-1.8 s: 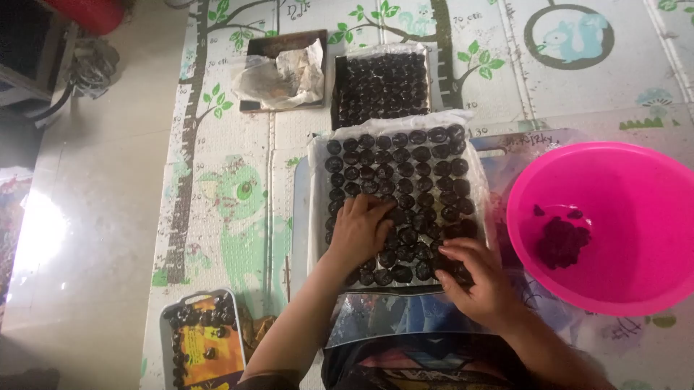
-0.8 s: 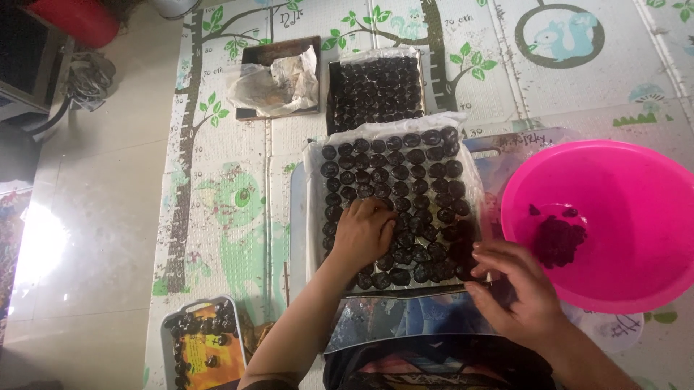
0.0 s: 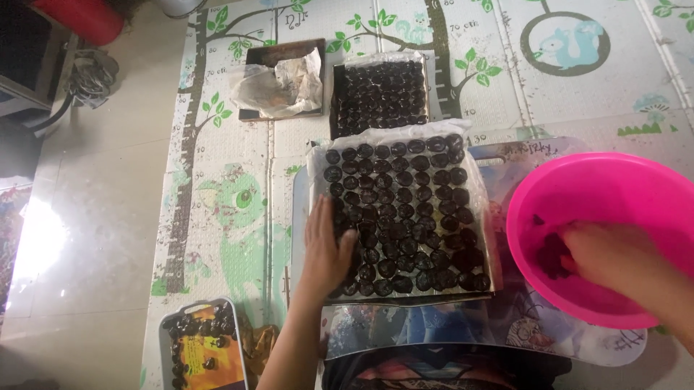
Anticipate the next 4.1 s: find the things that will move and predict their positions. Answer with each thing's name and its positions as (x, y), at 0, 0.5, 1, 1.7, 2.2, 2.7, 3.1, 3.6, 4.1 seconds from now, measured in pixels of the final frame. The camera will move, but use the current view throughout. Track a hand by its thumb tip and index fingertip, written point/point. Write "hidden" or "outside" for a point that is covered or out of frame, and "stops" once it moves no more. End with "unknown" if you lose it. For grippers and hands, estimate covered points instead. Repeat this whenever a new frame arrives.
left hand: (352, 231)/(327, 196) (303, 252)/(297, 208) (312, 251)/(313, 208) (314, 251)/(317, 208) (316, 249)/(319, 209) (318, 248)/(320, 209) (401, 273)/(409, 246) (415, 273)/(425, 270) (396, 247)/(407, 251)
right hand: (570, 260)/(560, 244) (577, 259)/(564, 239) (584, 248)/(569, 240) (586, 269)/(564, 261) (579, 272)/(568, 265) (593, 273)/(575, 263) (509, 299)/(485, 269) (417, 281)/(406, 256) (495, 295)/(489, 267)

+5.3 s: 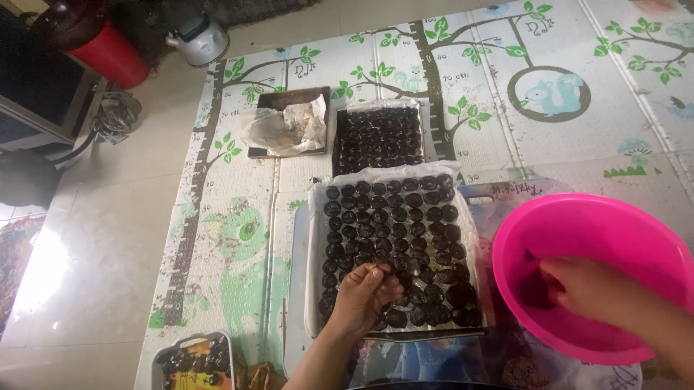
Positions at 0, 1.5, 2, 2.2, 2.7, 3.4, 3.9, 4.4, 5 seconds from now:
small dark dough piece: hidden hidden hidden hidden (439, 270) hidden hidden (436, 273) (405, 266)
left hand: (378, 271)/(384, 270) (435, 260)/(447, 252) (459, 258)/(461, 237) (430, 258)/(458, 245) (432, 273)/(453, 266) (427, 271)/(445, 272) (428, 288)/(439, 272) (427, 280)/(432, 260) (389, 260)/(414, 250)
right hand: (557, 296)/(551, 283) (596, 276)/(580, 262) (472, 272)/(471, 255) (455, 271)/(456, 257) (438, 281)/(440, 256) (435, 285)/(433, 266) (435, 292)/(438, 273) (444, 284)/(450, 285) (471, 303)/(478, 286)

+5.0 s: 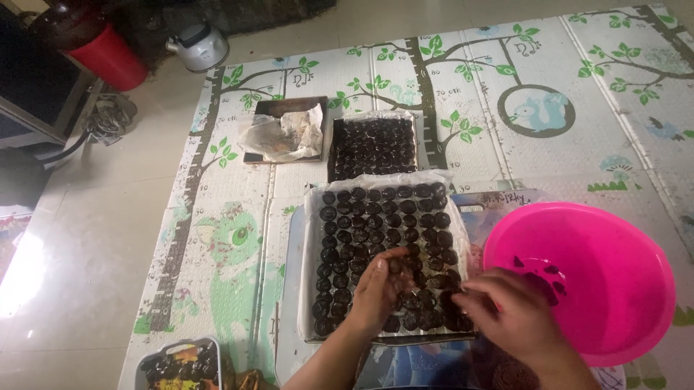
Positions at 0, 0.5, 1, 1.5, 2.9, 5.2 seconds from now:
left hand: (381, 260)/(406, 251) (376, 268)/(405, 275) (401, 278)/(430, 275) (394, 277)/(403, 267) (325, 260)/(381, 237) (334, 261)/(400, 241)
right hand: (459, 303)/(466, 286) (560, 288)/(577, 263) (419, 310)/(415, 270) (406, 300)/(414, 254) (381, 357)/(376, 274) (374, 367)/(384, 276)

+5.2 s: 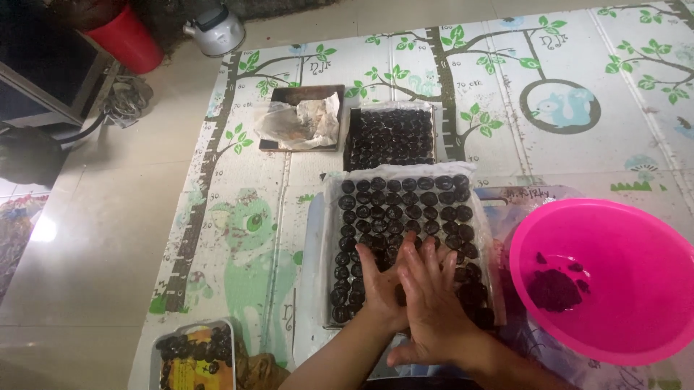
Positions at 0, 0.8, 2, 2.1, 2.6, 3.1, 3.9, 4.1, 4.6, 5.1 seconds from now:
small dark dough piece: hidden hidden (423, 280) (423, 280) (423, 276) (418, 272) (423, 305) (424, 310) (431, 213) (435, 187)
left hand: (349, 250)/(416, 233) (344, 255)/(407, 239) (416, 286)/(419, 279) (418, 290)/(419, 276) (413, 287)/(417, 275) (414, 282)/(412, 269) (415, 311)/(420, 301) (418, 317)/(421, 306) (435, 221)/(437, 212) (434, 188)/(432, 186)
right hand: (390, 356)/(401, 266) (395, 327)/(386, 289) (430, 296)/(429, 275) (431, 294)/(429, 275) (431, 290)/(428, 273) (423, 291)/(422, 274) (428, 321)/(427, 305) (430, 323)/(428, 310) (418, 340)/(416, 304) (416, 340)/(416, 304)

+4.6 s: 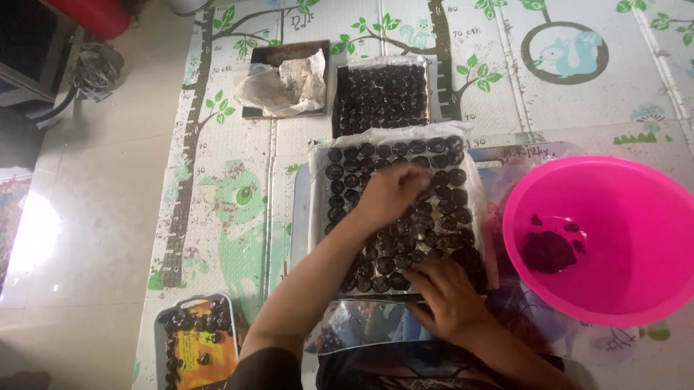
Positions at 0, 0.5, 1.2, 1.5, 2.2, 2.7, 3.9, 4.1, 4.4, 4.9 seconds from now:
small dark dough piece: (418, 178) (424, 149) (414, 145) stops
left hand: (422, 186)/(425, 176) (423, 151)/(422, 148) (318, 215)/(304, 197) (297, 235)/(282, 220) (278, 240)/(265, 226) (278, 241)/(265, 226) (271, 246)/(259, 233) (269, 249)/(257, 235) (273, 250)/(261, 237) (269, 260)/(259, 247)
right hand: (409, 306)/(406, 271) (407, 306)/(406, 271) (551, 259)/(542, 215) (568, 262)/(542, 231) (578, 247)/(564, 239) (566, 227)/(561, 252) (605, 259)/(588, 258) (593, 247)/(585, 250) (589, 235)/(576, 251) (594, 226)/(591, 239)

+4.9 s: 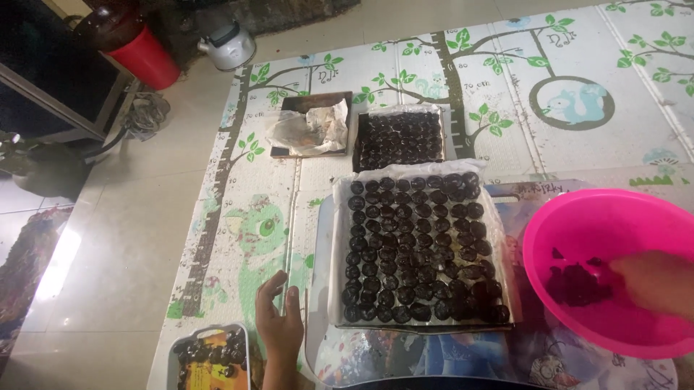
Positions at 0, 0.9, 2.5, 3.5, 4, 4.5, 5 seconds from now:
left hand: (293, 290)/(283, 276) (378, 227)/(411, 211) (355, 197)/(401, 169) (373, 289)/(367, 183) (329, 190)/(386, 161) (417, 198)/(423, 182) (369, 176)/(399, 171)
right hand: (614, 267)/(612, 281) (388, 294)/(398, 227) (361, 268)/(376, 178) (375, 246)/(405, 155) (396, 227)/(406, 170) (407, 212)/(411, 165) (387, 226)/(390, 183)

